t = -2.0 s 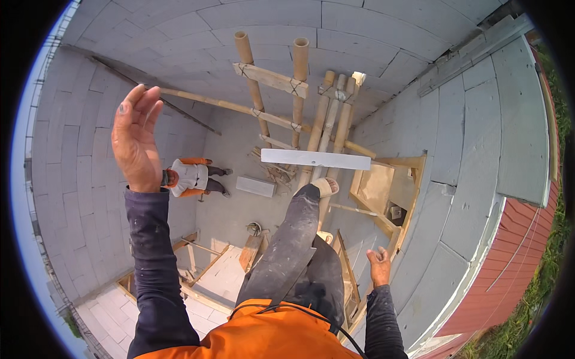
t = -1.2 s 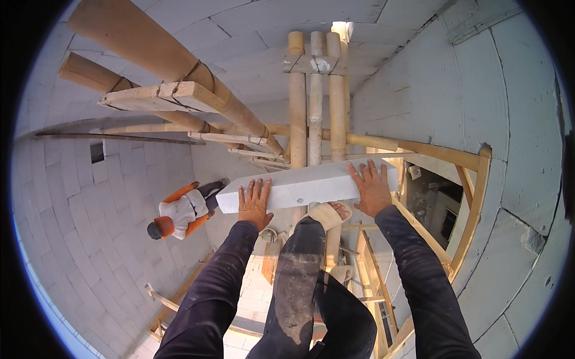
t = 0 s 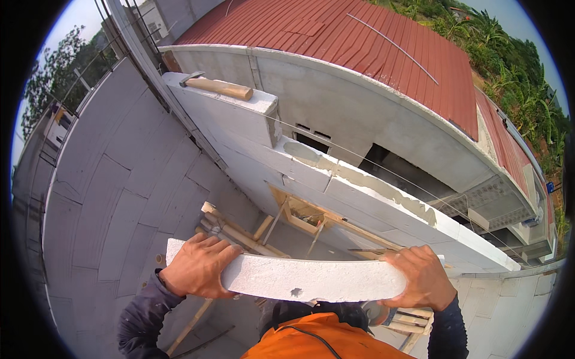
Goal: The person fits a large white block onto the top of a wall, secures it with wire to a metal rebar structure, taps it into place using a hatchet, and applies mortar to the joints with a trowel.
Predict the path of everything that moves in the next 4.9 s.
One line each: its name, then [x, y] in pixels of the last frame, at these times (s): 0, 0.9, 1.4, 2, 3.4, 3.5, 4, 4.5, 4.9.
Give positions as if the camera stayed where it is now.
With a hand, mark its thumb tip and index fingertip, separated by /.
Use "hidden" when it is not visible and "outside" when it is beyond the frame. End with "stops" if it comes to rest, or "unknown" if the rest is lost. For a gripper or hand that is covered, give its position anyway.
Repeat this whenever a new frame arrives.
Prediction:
large white block: [307, 278] [433, 151] [398, 172] [388, 176] [378, 170] [391, 169] [408, 177] [371, 170] [372, 170]
left hand: [236, 291]/[237, 251] [370, 130]/[390, 92] [334, 154]/[351, 121] [327, 159]/[344, 126] [318, 154]/[335, 122] [327, 150]/[343, 119] [315, 150]/[338, 115] [261, 126]/[293, 97] [266, 128]/[289, 102]
right hand: [382, 301]/[385, 261] [484, 202]/[490, 160] [440, 208]/[447, 169] [430, 212]/[438, 173] [423, 209]/[432, 168] [429, 210]/[438, 169] [426, 239]/[440, 229] [411, 226]/[421, 216] [413, 225]/[420, 219]

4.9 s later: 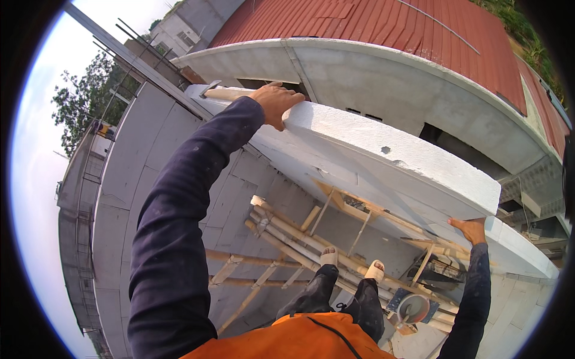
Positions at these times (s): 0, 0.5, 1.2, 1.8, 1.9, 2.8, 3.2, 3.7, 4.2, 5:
large white block: [385, 163] [387, 164] [386, 166] [375, 162] [374, 161] [381, 152] stops
left hand: [280, 129]/[300, 100] [280, 128]/[298, 102] [279, 129]/[296, 104] [275, 129]/[294, 101] [273, 128]/[292, 100] [280, 209]/[277, 204] [261, 262]/[257, 257] [288, 270]/[282, 259] [288, 255]/[284, 270] [288, 247]/[289, 241]
right hand: [449, 221]/[459, 213] [449, 222]/[460, 216] [450, 223]/[461, 217] [446, 226]/[461, 212] [444, 224]/[459, 210] [510, 233]/[503, 218] [514, 225]/[509, 217] [514, 250]/[505, 239] [401, 282]/[407, 269] [399, 261]/[402, 256]

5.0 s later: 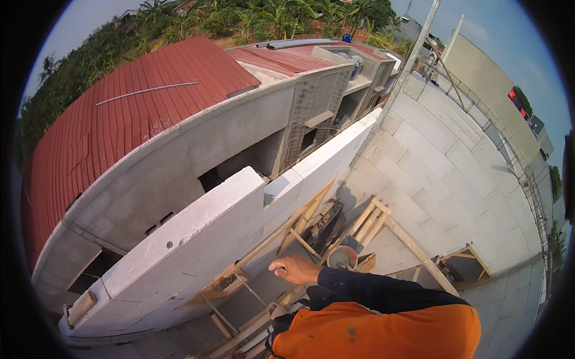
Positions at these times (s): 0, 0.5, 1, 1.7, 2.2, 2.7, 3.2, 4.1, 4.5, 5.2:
thin white string: hidden hidden [336, 135] [336, 135] [336, 135] [336, 135] [374, 109] [370, 110] [376, 111] [385, 108]
left hand: [236, 352]/[231, 349] [227, 308]/[226, 316] [270, 305]/[268, 305] [271, 305]/[271, 304] [302, 250]/[298, 248] [383, 133]/[381, 131] [389, 102]/[383, 102] [387, 99]/[384, 101] [387, 100]/[384, 102] [400, 96]/[396, 96]
right hand: [272, 272]/[271, 267] [360, 258]/[365, 252] [380, 264]/[383, 268] [380, 272]/[381, 276] [408, 213]/[407, 218] [399, 136]/[395, 136] [393, 105]/[387, 104] [392, 94]/[389, 93] [397, 95]/[390, 95] [398, 82]/[399, 80]

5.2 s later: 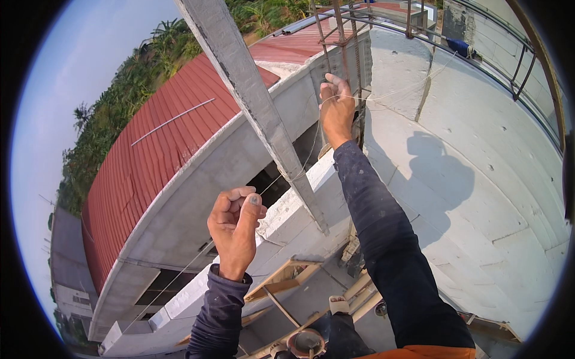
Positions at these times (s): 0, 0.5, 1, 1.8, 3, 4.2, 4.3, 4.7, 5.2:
thin white string: [304, 169] [315, 151] [313, 137] [324, 134] [328, 151] [295, 183] [297, 180] [290, 183] [266, 209]
left hand: [251, 195]/[250, 190] [308, 63]/[311, 60] [322, 66]/[320, 58] [325, 75]/[329, 70] [329, 110]/[326, 115] [216, 114]/[220, 118] [187, 138]/[190, 141] [228, 299]/[225, 296] [259, 237]/[256, 218]
right hand: [321, 85]/[329, 75] [321, 89]/[332, 71] [315, 93]/[328, 81] [324, 98]/[331, 82] [326, 126]/[334, 111] [345, 170]/[344, 157] [347, 191]/[344, 182] [287, 229]/[273, 228] [310, 230]/[304, 223]

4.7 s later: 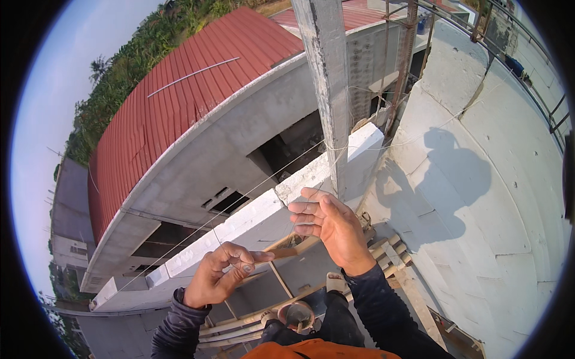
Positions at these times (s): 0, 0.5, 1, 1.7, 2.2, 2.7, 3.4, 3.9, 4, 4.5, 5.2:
thin white string: [336, 149] [303, 172] [330, 146] [347, 140] [341, 143] [337, 163] [312, 188] [274, 168] [278, 148] [326, 148] [334, 101]
left hand: [249, 265]/[247, 261] [287, 200]/[287, 180] [308, 160]/[308, 148] [346, 166]/[336, 141] [351, 162]/[340, 143] [341, 163]/[331, 147] [316, 182]/[318, 172] [212, 201]/[217, 198] [199, 153]/[202, 149] [298, 37]/[304, 32] [360, 60]/[366, 56]
right hand: [326, 197]/[307, 193] [345, 202]/[338, 193] [350, 194]/[348, 184] [350, 201]/[349, 193] [348, 207]/[350, 198] [341, 214]/[336, 212] [307, 202]/[299, 199] [276, 160]/[270, 155] [276, 145]/[269, 141] [361, 187]/[341, 182] [391, 97]/[386, 91]

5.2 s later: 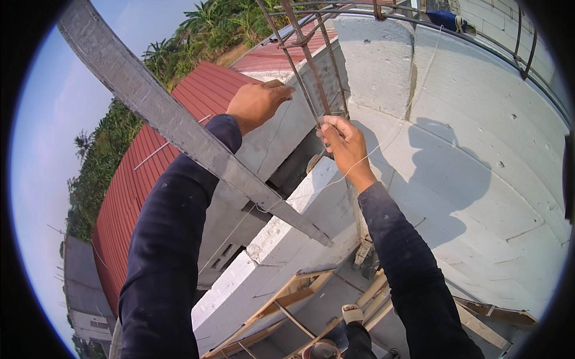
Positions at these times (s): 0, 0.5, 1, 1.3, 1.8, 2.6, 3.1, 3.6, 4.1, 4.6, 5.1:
thin white string: [270, 153] [292, 121] [281, 114] [288, 115] [287, 113] [295, 112] [299, 106] [300, 105] [327, 147] stops
left hand: [283, 99]/[289, 92] [294, 98]/[295, 89] [289, 95]/[290, 91] [298, 100]/[298, 103] [299, 101]/[302, 89] [309, 90]/[311, 91] [307, 94]/[307, 94] [297, 92]/[297, 91] [106, 259]/[103, 240] outside outside/[128, 352]
right hand: [325, 126]/[321, 120] [305, 108]/[305, 112] [294, 109]/[289, 113] [294, 110]/[288, 114] [295, 113]/[288, 116] [297, 112]/[290, 114] [298, 113]/[292, 115] [296, 108]/[293, 111] [367, 189]/[358, 181] outside outside/[125, 355]

